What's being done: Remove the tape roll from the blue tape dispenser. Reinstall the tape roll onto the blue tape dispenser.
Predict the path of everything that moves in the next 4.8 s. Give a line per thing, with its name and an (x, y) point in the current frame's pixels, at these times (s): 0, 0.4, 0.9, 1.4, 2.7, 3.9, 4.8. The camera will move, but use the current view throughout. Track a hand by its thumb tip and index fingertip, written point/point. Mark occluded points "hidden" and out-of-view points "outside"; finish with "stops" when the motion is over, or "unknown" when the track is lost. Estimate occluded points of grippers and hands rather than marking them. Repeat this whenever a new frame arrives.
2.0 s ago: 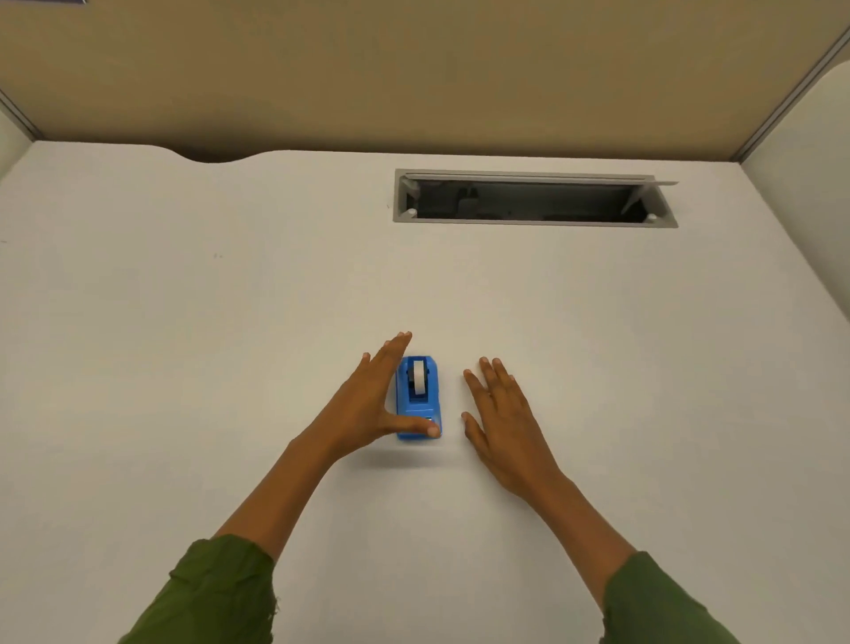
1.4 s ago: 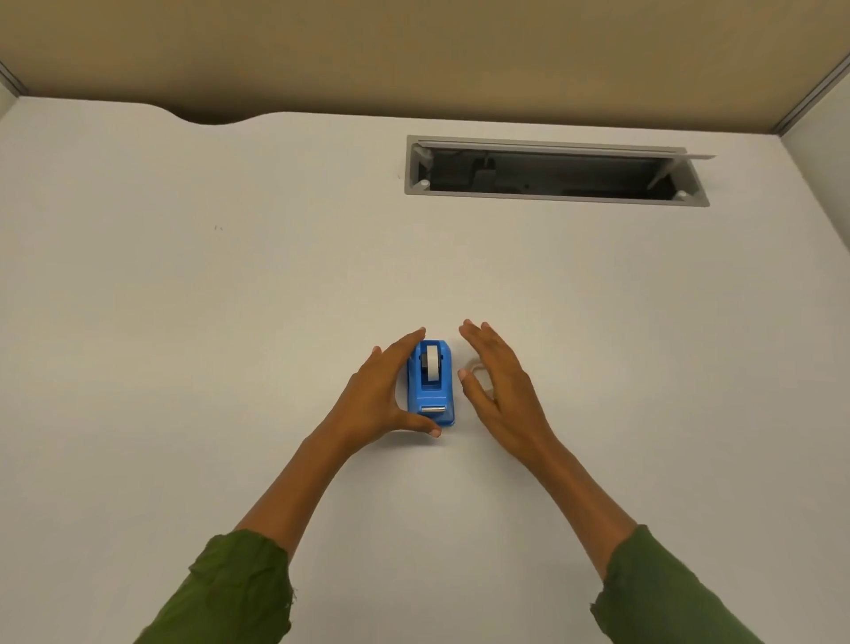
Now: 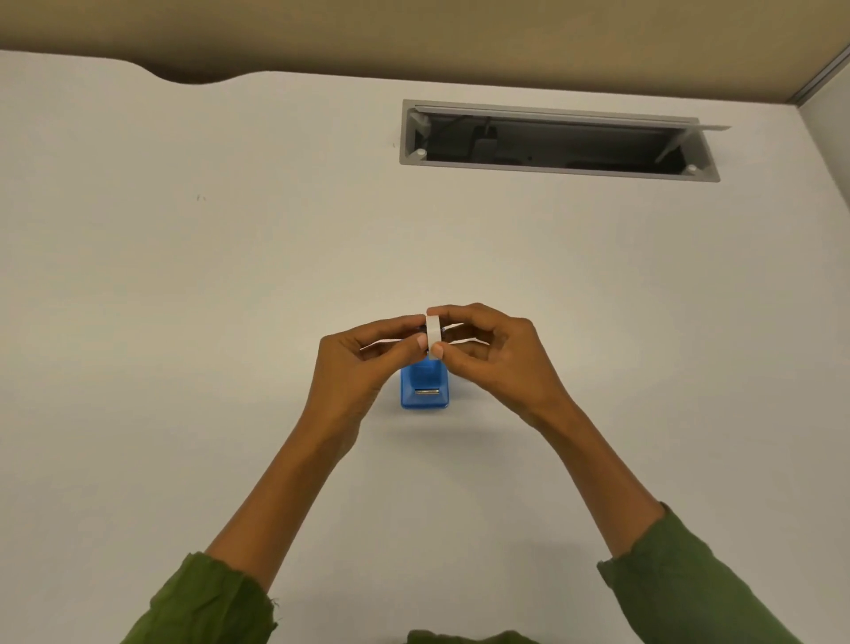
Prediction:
small white tape roll: (433, 333) (441, 331) (440, 284) (430, 279) stops
clear tape roll: (475, 358) (475, 358) (475, 358) (475, 358) (458, 344) (433, 336) (424, 340)
black tape spindle: hidden hidden (418, 334) (421, 333) (437, 337) (428, 334) (420, 340)
left hand: (425, 339)/(423, 317) (430, 330)/(429, 317) (407, 329)/(411, 321) (407, 327)/(413, 315) (424, 336)/(429, 322) (420, 342)/(405, 309) (413, 342)/(388, 313)
right hand: (434, 347)/(431, 313) (441, 353)/(437, 313) (442, 302)/(443, 253) (432, 295)/(431, 251) (457, 378)/(458, 315) (426, 357)/(433, 310) (419, 356)/(422, 311)

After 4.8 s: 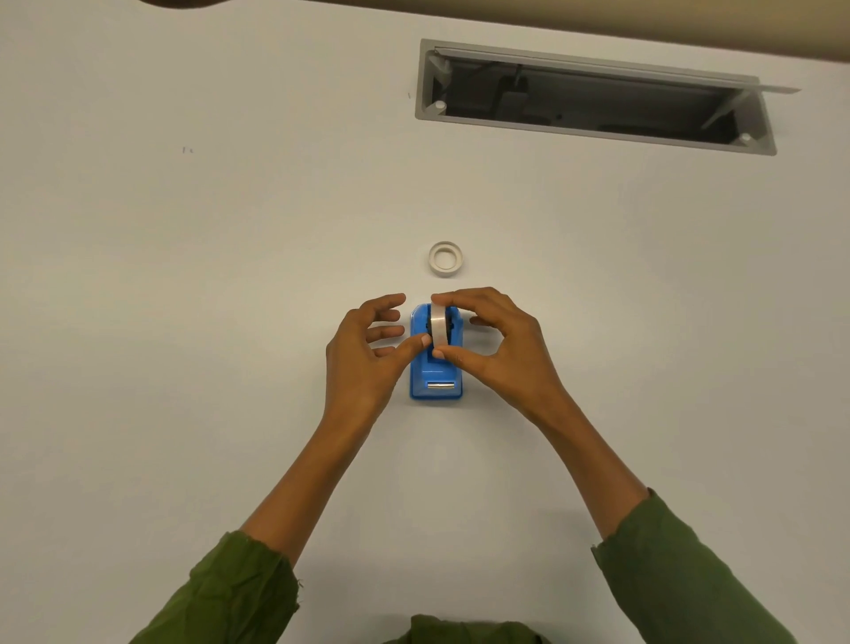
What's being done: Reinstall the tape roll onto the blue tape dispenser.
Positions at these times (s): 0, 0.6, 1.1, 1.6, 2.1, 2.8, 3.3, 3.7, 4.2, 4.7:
left hand: (427, 330)/(399, 295) (449, 355)/(447, 309) (447, 350)/(442, 300) (446, 349)/(431, 295) stops
right hand: (433, 345)/(438, 295) (437, 340)/(440, 295) (454, 335)/(450, 314) (458, 331)/(443, 302) (442, 343)/(442, 301) (441, 315)/(441, 304) (441, 307)/(447, 288) (445, 330)/(439, 307) (444, 312)/(443, 305) (443, 318)/(441, 293)

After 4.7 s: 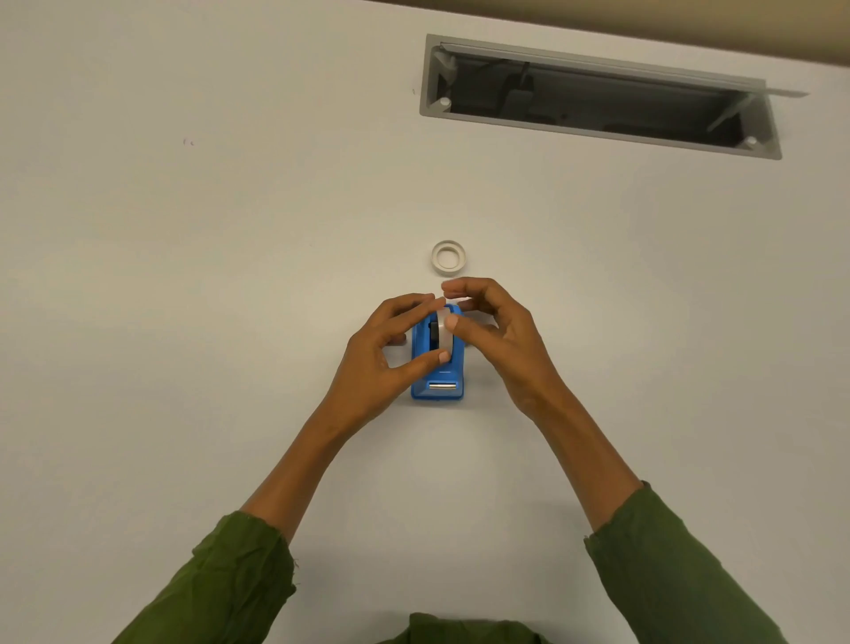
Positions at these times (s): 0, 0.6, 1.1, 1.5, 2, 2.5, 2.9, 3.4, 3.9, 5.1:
right hand: (445, 317)/(444, 292) (443, 332)/(443, 304) (447, 311)/(443, 303) (460, 330)/(449, 317) (461, 329)/(446, 307) (443, 335)/(449, 306) (443, 324)/(448, 309) (443, 318)/(447, 309) (444, 308)/(445, 308) (442, 320)/(448, 307)

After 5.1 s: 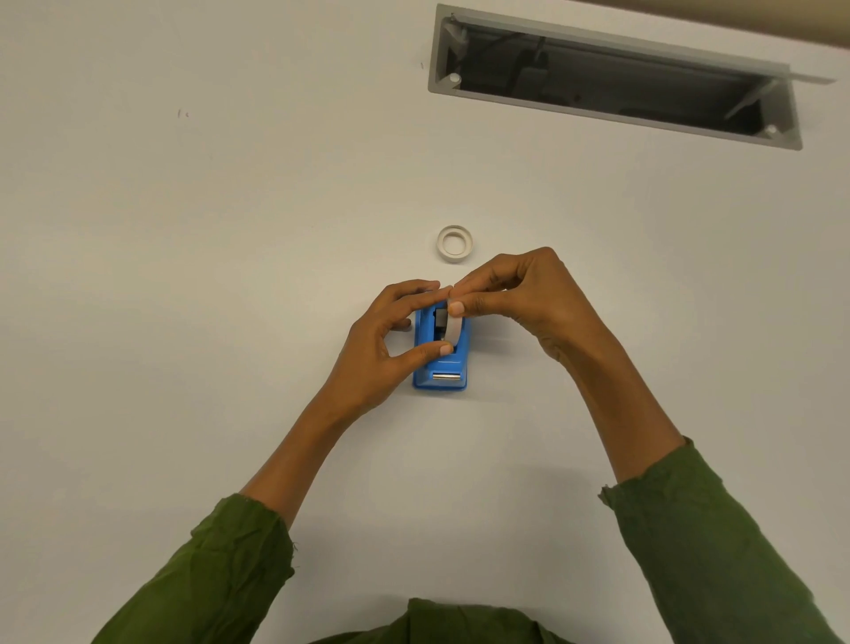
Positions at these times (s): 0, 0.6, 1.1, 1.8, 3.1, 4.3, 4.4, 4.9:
right hand: (449, 309)/(455, 295) (450, 331)/(457, 305) (451, 319)/(452, 300) (462, 321)/(456, 307) (455, 319)/(457, 307) (460, 310)/(453, 304) stops

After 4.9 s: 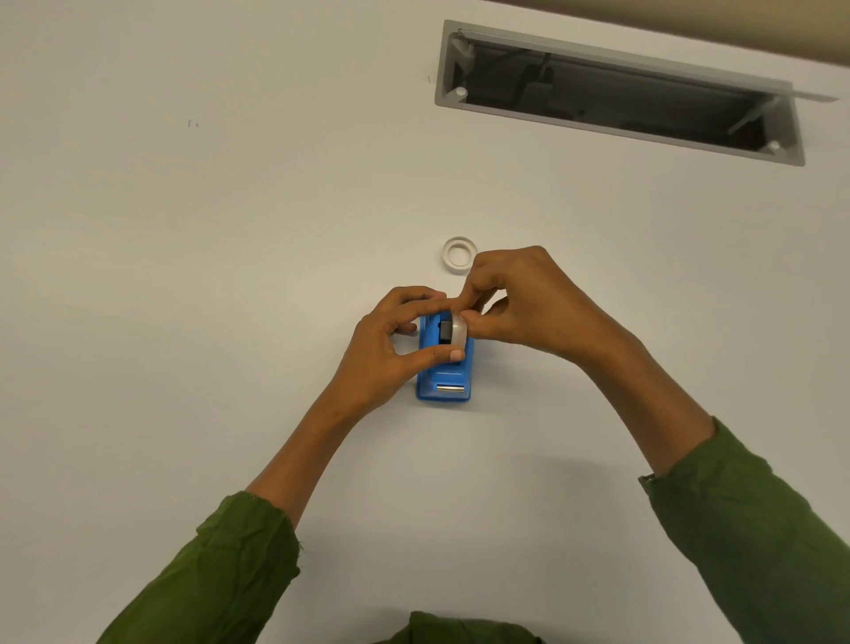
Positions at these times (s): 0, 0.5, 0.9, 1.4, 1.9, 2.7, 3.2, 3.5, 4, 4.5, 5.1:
right hand: (464, 323)/(461, 316) (468, 327)/(460, 318) (459, 344)/(461, 321) (463, 321)/(462, 320) (465, 323)/(461, 318) (463, 325)/(460, 316) (466, 335)/(463, 320) (467, 332)/(461, 321) (452, 345)/(462, 324) (463, 324)/(464, 318) (463, 328)/(463, 319)

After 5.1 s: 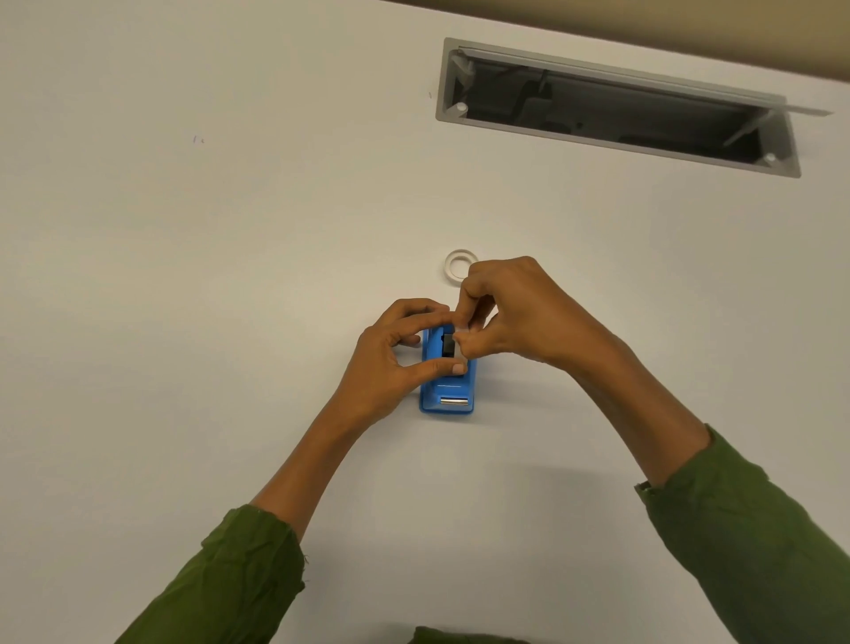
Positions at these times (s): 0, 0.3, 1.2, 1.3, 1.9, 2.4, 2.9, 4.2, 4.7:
right hand: (466, 340)/(465, 332) (465, 359)/(464, 334) (469, 342)/(463, 333) (465, 334)/(464, 329) (468, 349)/(467, 332) (452, 365)/(464, 333) (466, 345)/(467, 332) (451, 352)/(463, 331) (458, 348)/(459, 322)

